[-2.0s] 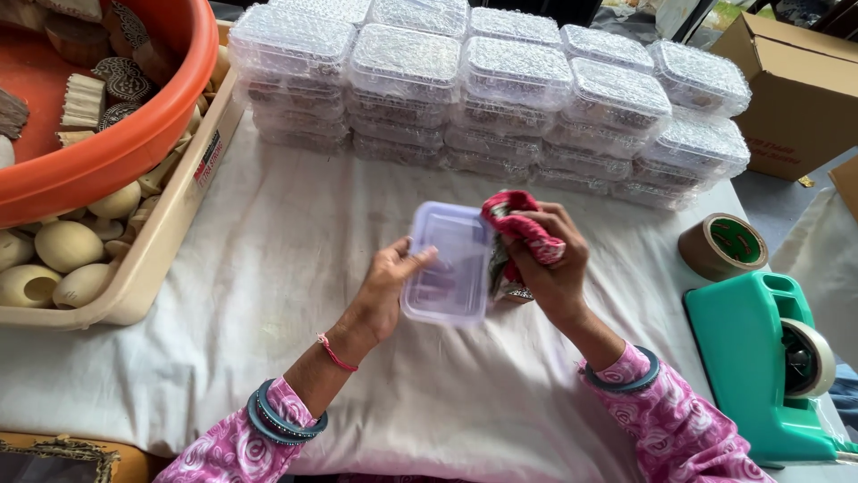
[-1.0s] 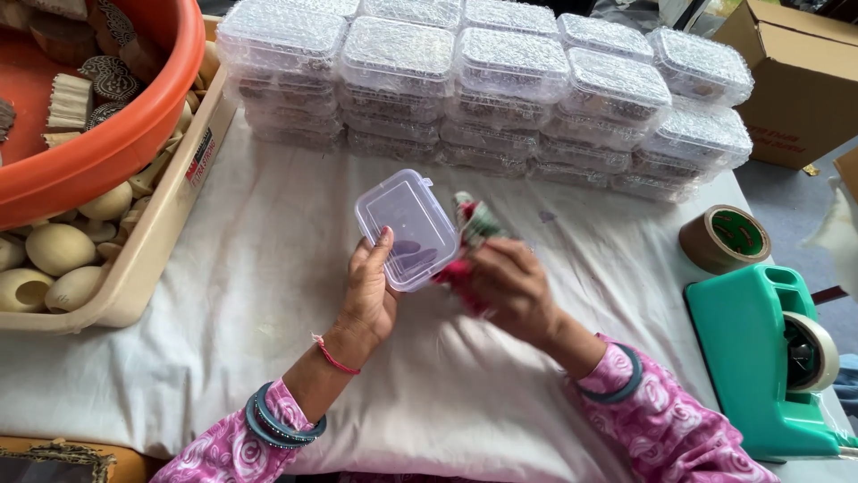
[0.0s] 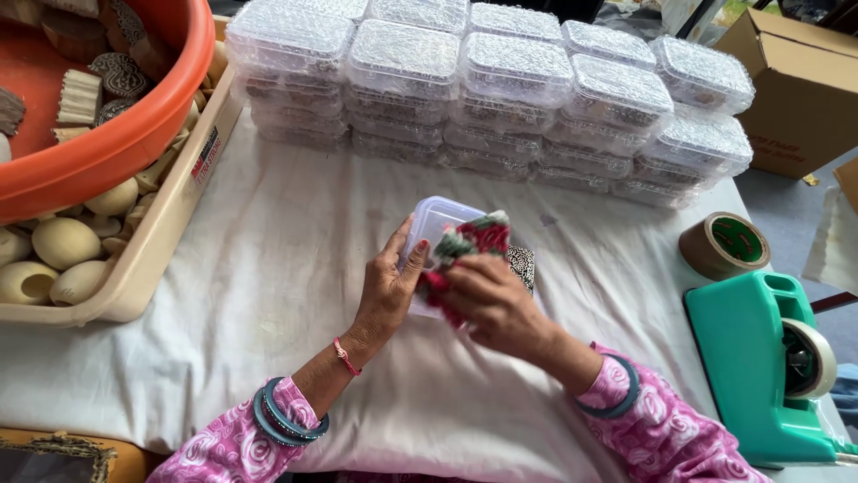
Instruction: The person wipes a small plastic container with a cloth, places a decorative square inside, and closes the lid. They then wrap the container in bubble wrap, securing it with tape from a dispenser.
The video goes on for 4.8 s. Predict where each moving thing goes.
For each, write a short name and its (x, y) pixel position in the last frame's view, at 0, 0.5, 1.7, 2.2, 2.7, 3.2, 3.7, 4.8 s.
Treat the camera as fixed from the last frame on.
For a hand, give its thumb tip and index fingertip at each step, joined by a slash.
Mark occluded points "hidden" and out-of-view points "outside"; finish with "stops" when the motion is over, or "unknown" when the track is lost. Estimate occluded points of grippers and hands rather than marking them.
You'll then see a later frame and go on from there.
small clear plastic container with hinged lid: (442, 252) (447, 260) (462, 256) (478, 263) (441, 271) (430, 257) (426, 280) (468, 236)
red, green and cream knitted cloth: (466, 252) (618, 304) (604, 286) (604, 286) (604, 286) (584, 293) (409, 225) (424, 222)
left hand: (425, 244)/(415, 213) (418, 233)/(429, 214) (454, 296)/(402, 199) (446, 321)/(416, 202) (402, 226)/(424, 241) (382, 218)/(403, 233) (424, 249)/(409, 226) (428, 249)/(425, 197)
right hand: (455, 316)/(439, 294) (596, 287)/(599, 257) (482, 301)/(478, 229) (517, 233)/(506, 237) (514, 260)/(511, 235) (604, 304)/(596, 267) (430, 246)/(415, 199) (444, 250)/(423, 204)

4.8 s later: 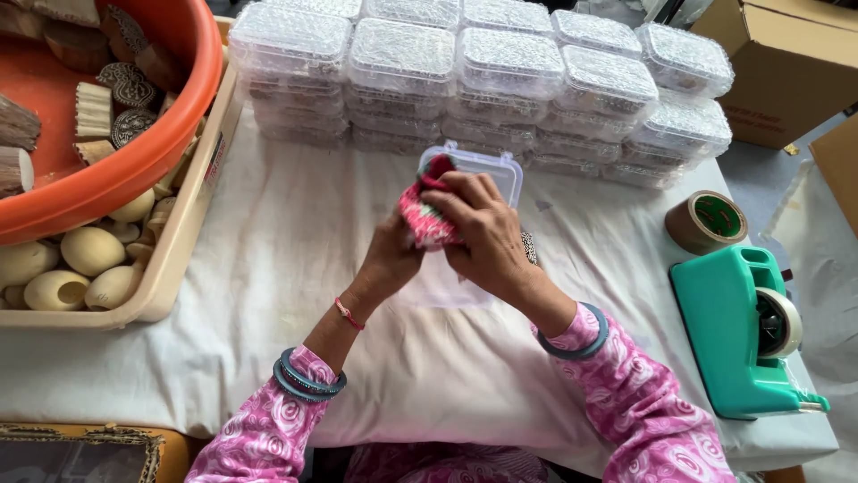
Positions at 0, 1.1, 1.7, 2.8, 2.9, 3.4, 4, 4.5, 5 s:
small clear plastic container with hinged lid: (469, 221) (456, 221) (408, 192) (386, 174) (384, 170) (407, 186) (393, 174) (374, 176) (394, 179)
red, green and cream knitted cloth: (429, 212) (482, 198) (421, 211) (417, 202) (415, 194) (397, 248) (421, 237) (419, 215) (411, 227)
left hand: (431, 237)/(425, 186) (423, 230)/(427, 177) (385, 199)/(380, 171) (356, 189)/(374, 187) (351, 187)/(370, 178) (370, 183)/(380, 184) (357, 191)/(363, 187) (337, 182)/(355, 184) (355, 189)/(369, 191)
right hand: (449, 237)/(426, 195) (484, 197)/(490, 164) (442, 228)/(431, 184) (420, 217)/(420, 191) (417, 216)/(415, 184) (408, 257)/(396, 243) (393, 275)/(378, 255) (415, 226)/(412, 191) (407, 230)/(417, 214)

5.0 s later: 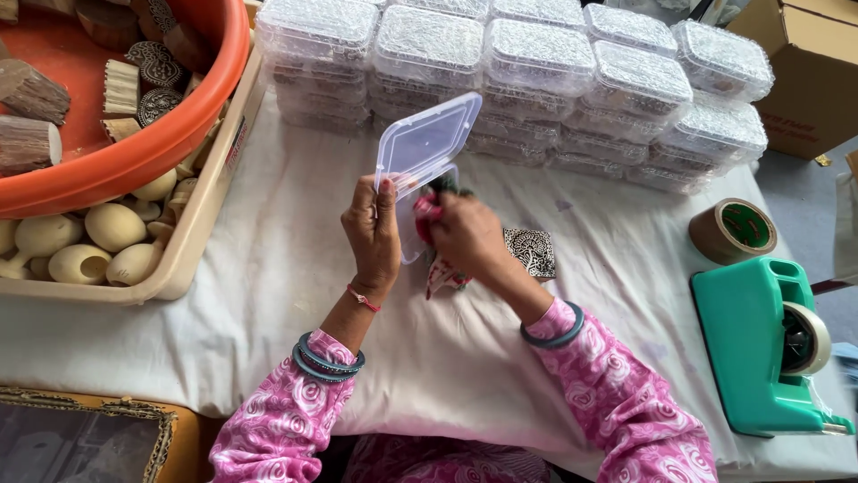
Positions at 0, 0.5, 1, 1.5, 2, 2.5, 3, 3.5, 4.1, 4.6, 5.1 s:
small clear plastic container with hinged lid: (422, 172) (437, 182) (433, 184) (457, 189) (494, 195) (509, 214) (511, 214) (514, 215) (514, 222) (508, 244) (517, 243)
red, green and cream knitted cloth: (436, 221) (417, 248) (502, 316) (624, 325) stops
carved decorative square block: (531, 252) (531, 252) (531, 252) (531, 252) (607, 238) (544, 245) (506, 251) (513, 249) (520, 238) stops
left hand: (384, 179)/(397, 183) (384, 176)/(410, 174) (389, 171)/(409, 177) (413, 165)/(430, 174) (454, 167)/(470, 177) (481, 185)/(475, 197) (480, 186)/(479, 194) (485, 184)/(481, 195) (455, 165)/(478, 181) (474, 179)/(481, 197) (505, 236)/(508, 214)
right hand: (431, 224)/(442, 208) (416, 262)/(405, 226) (527, 333)/(512, 308) (570, 299)/(570, 245) (589, 265)/(617, 213) (537, 278)/(548, 215) (502, 283)/(509, 223) (518, 277)/(520, 245) (594, 208)/(590, 193) (607, 199)/(572, 208) (572, 216)/(557, 220)

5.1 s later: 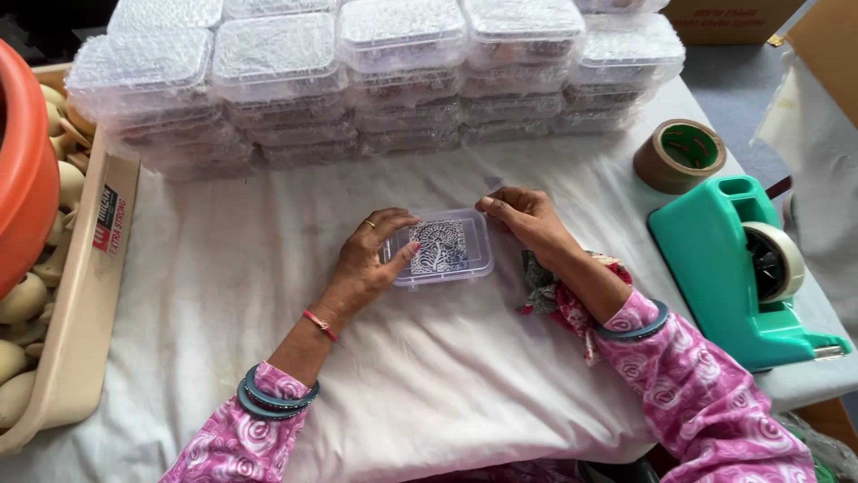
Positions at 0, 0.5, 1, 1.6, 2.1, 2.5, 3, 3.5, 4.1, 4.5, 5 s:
small clear plastic container with hinged lid: (438, 247) (439, 246) (438, 238) (436, 237) (435, 237) (439, 236) (441, 238) (441, 235) (428, 241) (419, 233) (429, 238)
left hand: (417, 247)/(416, 222) (416, 241)/(410, 220) (426, 284)/(408, 214) (423, 287)/(407, 212) (422, 283)/(408, 214) (423, 283)/(410, 213) (423, 284)/(410, 213) (427, 278)/(410, 210) (416, 285)/(404, 223) (406, 278)/(405, 216) (411, 283)/(407, 216)
right hand: (488, 200)/(479, 206) (477, 291)/(459, 196) (475, 278)/(464, 195) (467, 253)/(461, 195) (466, 255)/(461, 195) (473, 283)/(463, 194) (471, 281)/(467, 195) (469, 275)/(463, 194) (612, 337)/(629, 288) outside (757, 385)/(772, 379)

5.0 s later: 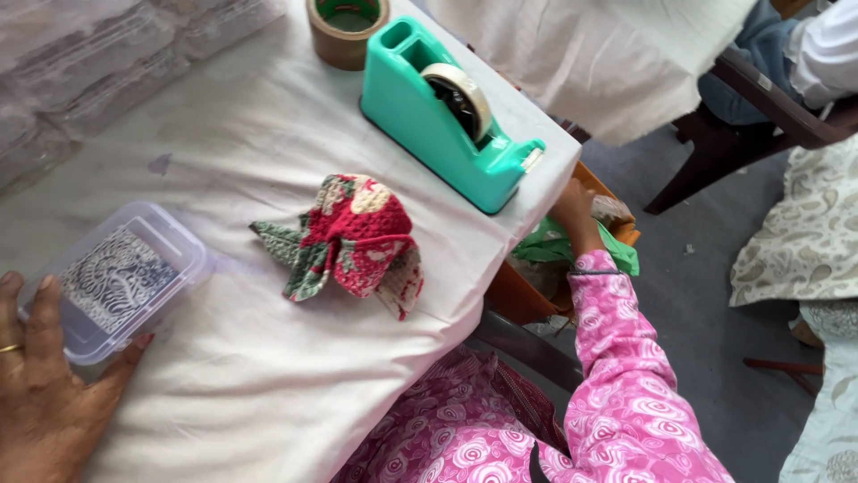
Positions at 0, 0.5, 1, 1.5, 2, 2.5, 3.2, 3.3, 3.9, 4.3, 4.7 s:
piece of bubble wrap: hidden (658, 109) (195, 280) (35, 330) (87, 274) (72, 275) (727, 145) (724, 139) (606, 191) (660, 173) hidden
green plastic bag: (570, 244) (570, 244) (570, 244) (570, 244) (570, 244) (570, 244) (570, 244) (570, 244) (568, 222) (611, 198) (580, 219)
left hand: (145, 341)/(46, 281) (138, 347)/(39, 286) (84, 477)/(10, 362) outside (7, 350)/(7, 319) outside (86, 368)/(94, 320) (78, 382)/(91, 339) (106, 392)/(116, 371) (118, 378)/(125, 369) (129, 378)/(134, 366)
right hand: (541, 193)/(549, 181) (672, 126)/(671, 132) (256, 337)/(249, 324) (34, 322)/outside (136, 192)/(103, 170) (122, 156)/(57, 125) (695, 172)/(732, 139) (720, 142)/(755, 137) (608, 224)/(608, 211) (660, 206)/(666, 189) (572, 272)/(563, 250)

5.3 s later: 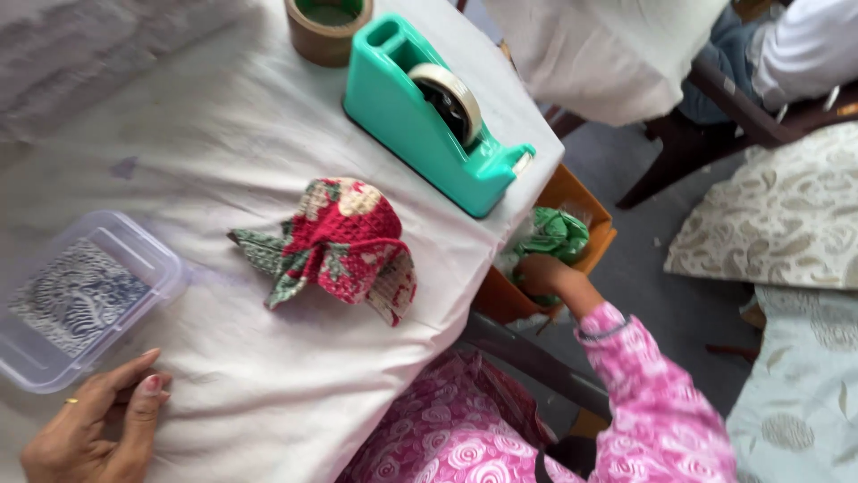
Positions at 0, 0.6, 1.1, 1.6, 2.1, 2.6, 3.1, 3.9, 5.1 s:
piece of bubble wrap: hidden (544, 244) (640, 163) (193, 339) (173, 351) (153, 340) (129, 282) (61, 326) (141, 265)
left hand: (154, 378)/(150, 352) (180, 372)/(174, 342) (175, 376)/(167, 345) (145, 368)/(123, 298) (100, 381)/(94, 312) (13, 374)/(40, 347) (59, 378)/outside outside/(14, 352) (14, 307)/(3, 294)
right hand: (523, 282)/(520, 279) (566, 198)/(568, 198) (640, 193)/(647, 191) (260, 402)/(200, 394) (155, 325)/(136, 290) (184, 261)/(205, 246) (215, 223)/(256, 245) (173, 317)/(103, 260) (171, 133)/(176, 137)

